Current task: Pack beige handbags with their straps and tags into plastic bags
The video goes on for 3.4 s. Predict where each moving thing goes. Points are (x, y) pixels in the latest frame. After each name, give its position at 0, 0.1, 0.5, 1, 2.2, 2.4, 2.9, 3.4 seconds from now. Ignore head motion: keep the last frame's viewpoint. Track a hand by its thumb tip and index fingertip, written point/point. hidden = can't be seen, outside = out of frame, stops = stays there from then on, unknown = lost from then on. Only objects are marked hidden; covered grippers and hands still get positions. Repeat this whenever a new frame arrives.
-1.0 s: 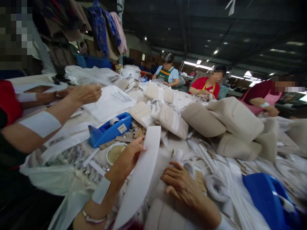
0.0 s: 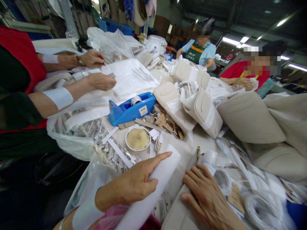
beige handbag with coiled strap and tag: (187, 211) (187, 211) (194, 209) (200, 214) (198, 215) (198, 213) (198, 210) (197, 191)
white foam wrapping sheet: (153, 188) (154, 189) (160, 193) (173, 200) (185, 184) (188, 182) (187, 180) hidden
left hand: (156, 181)/(171, 152) (156, 183)/(173, 152) (170, 183)/(184, 158) (193, 191)/(199, 167) (179, 206)/(178, 202) (185, 198)/(192, 190) (188, 221)/(185, 206) (194, 206)/(197, 171)
right hand: (181, 192)/(184, 193) (180, 192)/(185, 195) (195, 192)/(197, 206) (197, 192)/(198, 206) (204, 205)/(196, 198) (202, 201)/(195, 185) (194, 194)/(192, 198) (199, 188)/(192, 191)

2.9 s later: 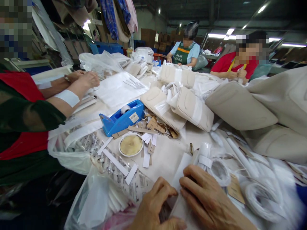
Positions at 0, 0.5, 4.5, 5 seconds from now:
beige handbag with coiled strap and tag: (189, 206) (188, 187) (178, 72) (181, 73)
left hand: (181, 218)/(177, 204) (187, 203)/(189, 167) (197, 100)/(204, 87) (228, 169)/(232, 163)
right hand: (184, 190)/(183, 195) (188, 183)/(181, 187) unknown

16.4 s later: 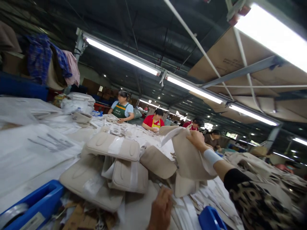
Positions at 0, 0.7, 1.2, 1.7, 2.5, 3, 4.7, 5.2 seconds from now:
beige handbag with flap: (192, 155) (209, 196) outside outside outside outside hidden hidden
left hand: (173, 199)/(177, 196) (174, 161)/(175, 148) outside/(210, 227) outside outside outside unknown
right hand: (187, 136)/(190, 136) (204, 154)/(203, 153) outside/(219, 225) outside outside outside unknown

